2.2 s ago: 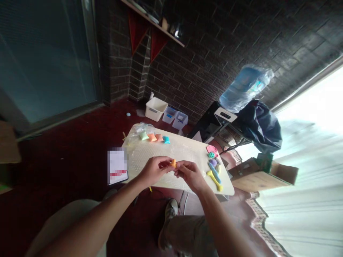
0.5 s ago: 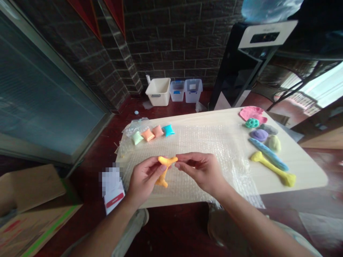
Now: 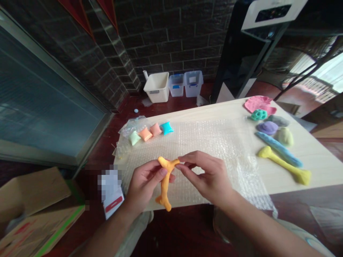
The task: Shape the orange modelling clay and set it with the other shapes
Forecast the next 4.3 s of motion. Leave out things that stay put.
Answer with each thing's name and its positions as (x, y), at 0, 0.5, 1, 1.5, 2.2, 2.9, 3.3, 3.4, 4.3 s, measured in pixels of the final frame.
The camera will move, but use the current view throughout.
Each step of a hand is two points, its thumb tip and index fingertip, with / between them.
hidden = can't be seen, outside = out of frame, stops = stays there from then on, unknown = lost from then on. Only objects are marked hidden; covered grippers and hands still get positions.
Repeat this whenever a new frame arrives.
orange bone-shaped modelling clay: (165, 183) (157, 176) (157, 183) (167, 174) (173, 172) (174, 171) (174, 173) stops
left hand: (168, 167)/(170, 163) (164, 164)/(168, 163) (167, 164)/(172, 163) (173, 165)/(176, 166) (178, 171)/(182, 173) (180, 173)/(183, 176) (179, 172)/(183, 177) (180, 174)/(184, 178) (179, 170)/(188, 171)
right hand: (178, 166)/(173, 162) (171, 167)/(169, 166) (174, 166)/(167, 164) (174, 158)/(174, 151) (172, 160)/(174, 161) (175, 155)/(176, 167) (172, 162)/(171, 168) (172, 162)/(169, 165) (172, 162)/(171, 158)

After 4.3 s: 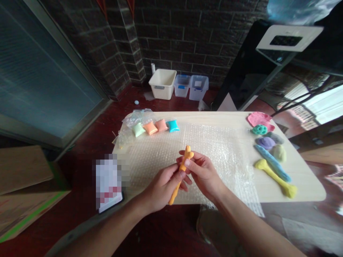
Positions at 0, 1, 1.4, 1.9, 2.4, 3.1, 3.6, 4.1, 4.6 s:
orange bone-shaped modelling clay: (181, 172) (182, 165) (180, 168) (182, 171) (181, 169) (182, 173) (183, 172) (184, 165) (186, 162)
left hand: (188, 169)/(193, 171) (189, 168)/(189, 172) (187, 165)/(188, 171) (187, 165)/(190, 172) (189, 167)/(190, 173) (186, 166)/(190, 171) (186, 165)/(189, 179) (191, 168)/(190, 175) (183, 170)/(186, 170)
right hand: (183, 160)/(179, 156) (182, 161)/(182, 170) (181, 161)/(176, 164) (185, 159)/(176, 155) (181, 164)/(173, 161) (185, 164)/(177, 161) (183, 167)/(178, 166) (184, 160)/(184, 163) (180, 165)/(179, 160)

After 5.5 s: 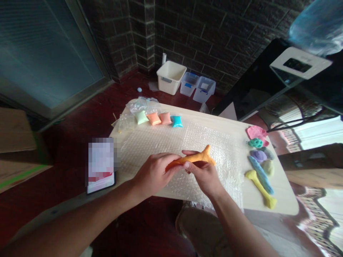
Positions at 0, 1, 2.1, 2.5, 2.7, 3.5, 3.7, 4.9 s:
orange bone-shaped modelling clay: (188, 159) (188, 161) (186, 158) (186, 162) (186, 163) (179, 151) (176, 158) (178, 171)
left hand: (184, 165)/(183, 164) (184, 168)/(182, 166) (187, 169)/(185, 175) (191, 167)/(187, 175) (190, 167)/(188, 175) (178, 153)/(177, 151) (183, 163)/(183, 158) (188, 162)/(186, 165)
right hand: (183, 163)/(183, 155) (184, 163)/(183, 159) (184, 158)/(181, 158) (184, 160)/(179, 165) (185, 160)/(181, 167) (186, 162)/(187, 166) (179, 166)/(178, 154) (185, 161)/(184, 158)

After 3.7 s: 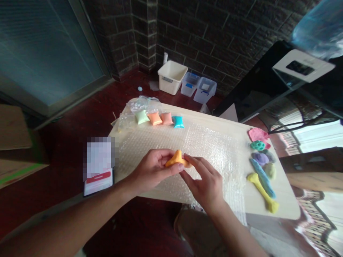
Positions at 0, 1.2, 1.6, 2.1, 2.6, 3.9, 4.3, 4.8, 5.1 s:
orange bone-shaped modelling clay: (178, 161) (180, 174) (179, 175) (176, 178) (177, 178) (180, 179) (180, 173) stops
left hand: (186, 167)/(186, 160) (191, 165)/(188, 169) (187, 165)/(186, 169) (190, 168)/(186, 172) (191, 166)/(187, 170) (188, 163)/(185, 163) (189, 164)/(186, 163) (187, 166)/(186, 163) (187, 164)/(185, 158)
right hand: (181, 169)/(180, 156) (188, 164)/(187, 161) (190, 160)/(187, 155) (186, 164)/(188, 155) (185, 163)/(183, 160) (184, 165)/(184, 161) (183, 165)/(184, 164) (184, 167)/(185, 164) (181, 171)/(183, 167)

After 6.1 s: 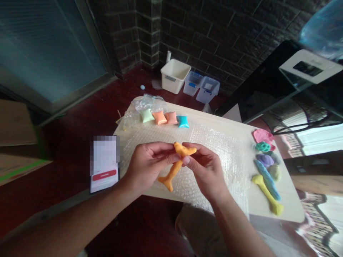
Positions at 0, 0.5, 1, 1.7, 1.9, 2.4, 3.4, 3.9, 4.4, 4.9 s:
orange bone-shaped modelling clay: (176, 166) (161, 163) (160, 168) (183, 154) (174, 166) (166, 166) (176, 158) (183, 156) (164, 173) (165, 169)
left hand: (185, 156)/(181, 151) (167, 155)/(166, 148) (173, 157)/(175, 154) (191, 150)/(188, 161) (192, 154)/(187, 165) (185, 152)/(183, 161) (184, 160)/(189, 154) (187, 158)/(185, 159) (185, 154)/(185, 160) (185, 154)/(180, 161)
right hand: (182, 157)/(183, 149) (163, 156)/(166, 151) (169, 153)/(170, 149) (187, 158)/(186, 146) (187, 162)/(187, 152) (182, 163)/(180, 152) (190, 159)/(185, 154) (186, 164)/(189, 155) (186, 163)/(185, 153) (189, 157)/(188, 156)

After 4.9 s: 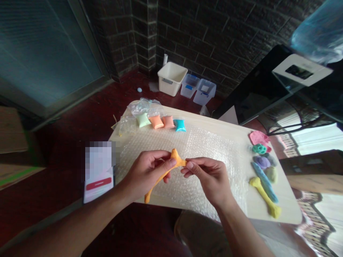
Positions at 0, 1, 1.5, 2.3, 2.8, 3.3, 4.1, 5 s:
orange bone-shaped modelling clay: (162, 176) (161, 185) (161, 193) (160, 188) (160, 186) (176, 162) (161, 184) (173, 167)
left hand: (181, 161)/(176, 168) (185, 179)/(182, 164) (184, 166)/(181, 168) (187, 173)/(183, 172) (182, 165)/(180, 169) (182, 166)/(179, 168) (181, 165)/(180, 167) (184, 172)/(180, 170)
right hand: (186, 164)/(185, 163) (182, 171)/(184, 155) (177, 175)/(176, 162) (180, 170)/(179, 167) (183, 170)/(183, 161) (187, 168)/(188, 163) (179, 174)/(177, 162) (181, 170)/(179, 166)

